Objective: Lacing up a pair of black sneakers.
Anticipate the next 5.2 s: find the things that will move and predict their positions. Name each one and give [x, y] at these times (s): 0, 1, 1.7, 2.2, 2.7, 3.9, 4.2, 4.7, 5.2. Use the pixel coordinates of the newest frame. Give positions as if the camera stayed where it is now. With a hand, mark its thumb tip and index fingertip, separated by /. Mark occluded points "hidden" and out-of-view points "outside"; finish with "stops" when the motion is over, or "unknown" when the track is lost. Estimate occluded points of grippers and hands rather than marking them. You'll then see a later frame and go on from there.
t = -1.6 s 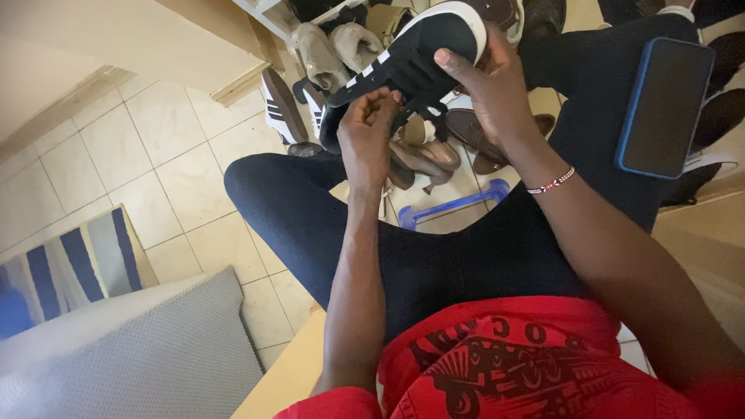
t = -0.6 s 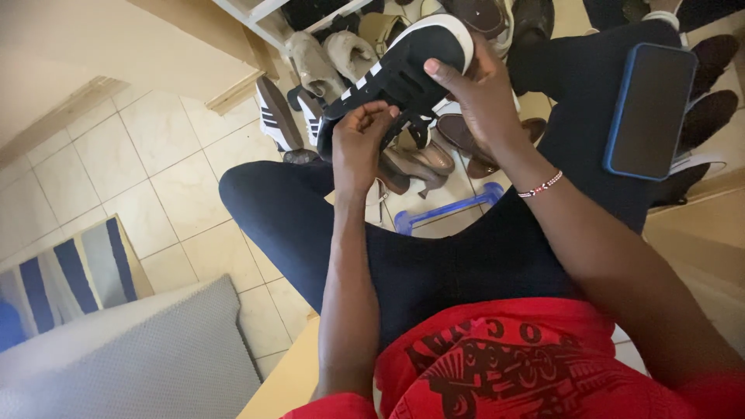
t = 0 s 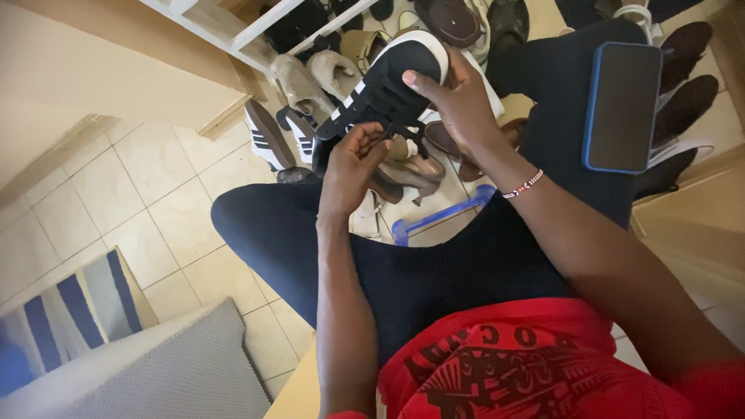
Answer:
black sneaker with white stripes: [378, 95] [365, 102] [343, 115] [361, 95] [365, 94] [357, 83] [406, 76] [376, 99] [334, 112]
black shoelace: [393, 122] [368, 115] [325, 120] [359, 105] [365, 113] [370, 93] [419, 102] [378, 127] [345, 130]
left hand: [387, 142]/[385, 129] [375, 139]/[364, 113] [333, 125]/[319, 109] [368, 128]/[361, 100] [369, 121]/[359, 96] [379, 131]/[352, 102] [420, 130]/[418, 102] [326, 131]/[358, 111] [295, 138]/[318, 107]
right hand: [409, 80]/[415, 53] [362, 134]/[382, 137] [353, 305]/[366, 292] [366, 115]/[377, 130] [363, 128]/[374, 140] [415, 77]/[413, 37] [465, 58]/[451, 24] [424, 76]/[409, 53] [370, 140]/[370, 149]

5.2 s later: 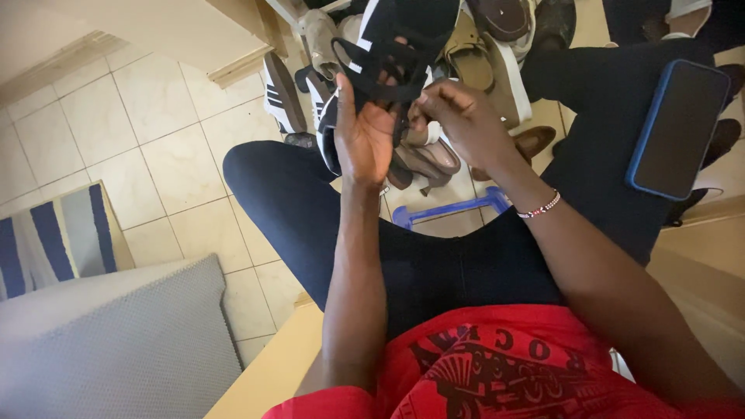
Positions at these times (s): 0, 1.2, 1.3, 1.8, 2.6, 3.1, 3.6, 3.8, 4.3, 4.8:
black sneaker with white stripes: [384, 64] [391, 75] [391, 73] [390, 81] [399, 87] [391, 76] [389, 74] [387, 77] [392, 79] [394, 77]
black shoelace: [393, 86] [427, 86] [426, 86] [437, 88] [433, 84] [424, 89] [412, 99] [412, 101] stops
left hand: [337, 84]/[368, 55] [383, 86]/[398, 72] [389, 83]/[400, 74] [416, 90]/[401, 83] [412, 84]/[427, 84] [361, 82]/[369, 60] [343, 78]/[369, 59] [346, 81]/[368, 60] [358, 83]/[378, 65] [368, 85]/[385, 72]
right hand: [421, 102]/[415, 113] [432, 97]/[442, 85] [437, 92]/[438, 83] [440, 87]/[446, 77] [435, 90]/[433, 75] [438, 88]/[447, 83] [432, 109]/[431, 112] [433, 120]/[439, 126] [420, 108]/[422, 117] [422, 110]/[418, 118]

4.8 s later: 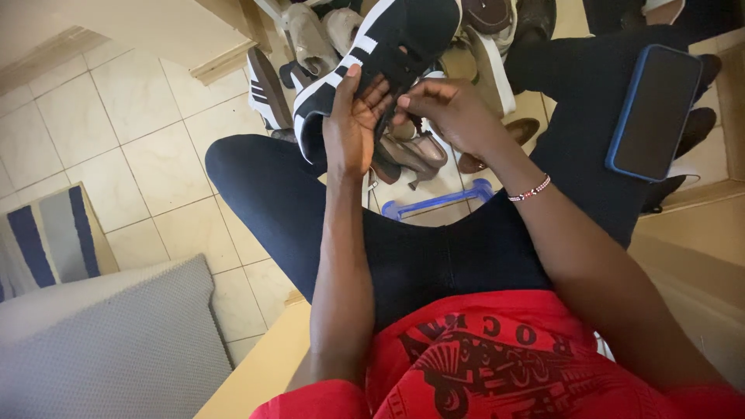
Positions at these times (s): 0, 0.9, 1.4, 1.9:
black sneaker with white stripes: [375, 70] [361, 59] [334, 77] [350, 41]
black shoelace: [398, 95] [407, 87] [398, 99] [510, 63]
left hand: [348, 78]/[366, 66] [368, 72]/[371, 68] [390, 96]/[393, 88] [376, 39]/[381, 33]
right hand: [403, 102]/[400, 111] [418, 91]/[410, 106] [420, 111]/[410, 131] [609, 96]/[564, 128]

